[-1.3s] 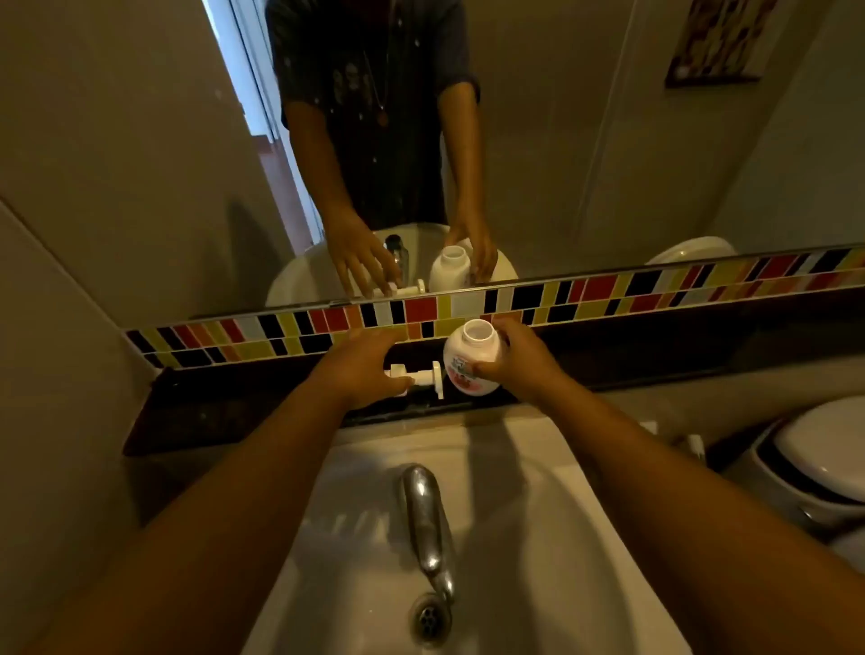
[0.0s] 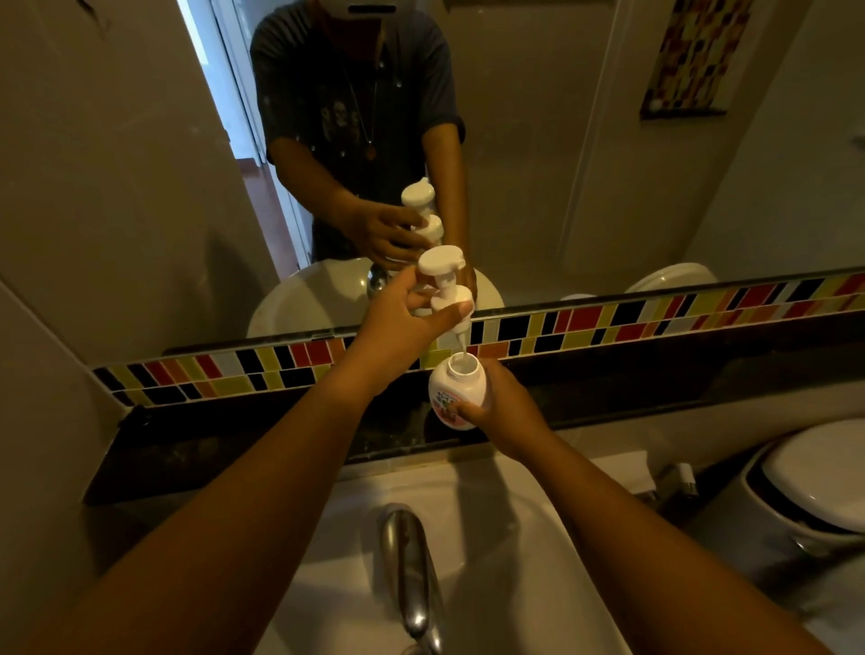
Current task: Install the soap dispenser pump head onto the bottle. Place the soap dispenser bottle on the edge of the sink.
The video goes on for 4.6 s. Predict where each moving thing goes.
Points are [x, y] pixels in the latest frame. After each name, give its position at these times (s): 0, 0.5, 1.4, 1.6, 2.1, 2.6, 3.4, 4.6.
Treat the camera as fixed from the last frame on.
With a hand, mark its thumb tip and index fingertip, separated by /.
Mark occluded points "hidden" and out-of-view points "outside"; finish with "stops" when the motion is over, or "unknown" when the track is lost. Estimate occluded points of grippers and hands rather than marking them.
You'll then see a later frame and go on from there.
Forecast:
white soap pump head: [447, 282] [463, 329] [465, 349] [453, 356] [406, 363] stops
white soap bottle with pink label: [457, 393] [458, 394] [459, 396] [450, 403] [408, 410] stops
left hand: [464, 300]/[439, 261] [473, 353]/[459, 316] [458, 393]/[455, 346] [450, 411]/[446, 361] [404, 425]/[399, 375] stops
right hand: [443, 402]/[463, 364] [446, 400]/[466, 363] [448, 402]/[464, 362] [448, 416]/[450, 367] [401, 393]/[395, 363] [410, 403]/[422, 374] [392, 405]/[401, 359] [393, 393]/[402, 361]

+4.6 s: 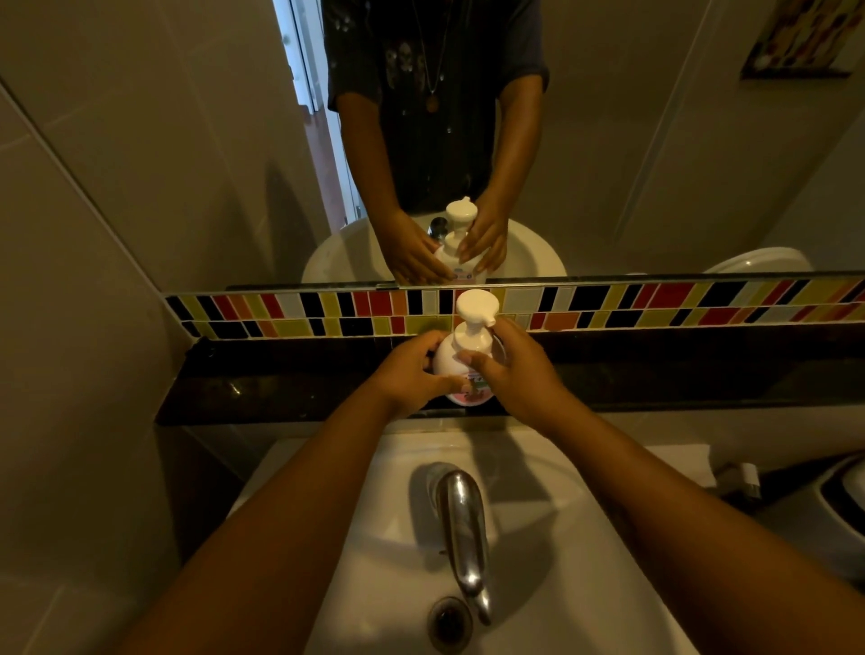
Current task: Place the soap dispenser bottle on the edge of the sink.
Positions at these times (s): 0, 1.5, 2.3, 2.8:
white soap pump head: [476, 321] [471, 318] [446, 292] [445, 290]
white soap bottle with pink label: [468, 370] [465, 369] [445, 337] [445, 338]
left hand: [468, 385]/[463, 339] [459, 380]/[449, 331] [434, 352]/[414, 319] [385, 377]/[354, 350]
right hand: [461, 352]/[471, 320] [469, 379]/[480, 327] [454, 351]/[477, 312] [496, 370]/[527, 340]

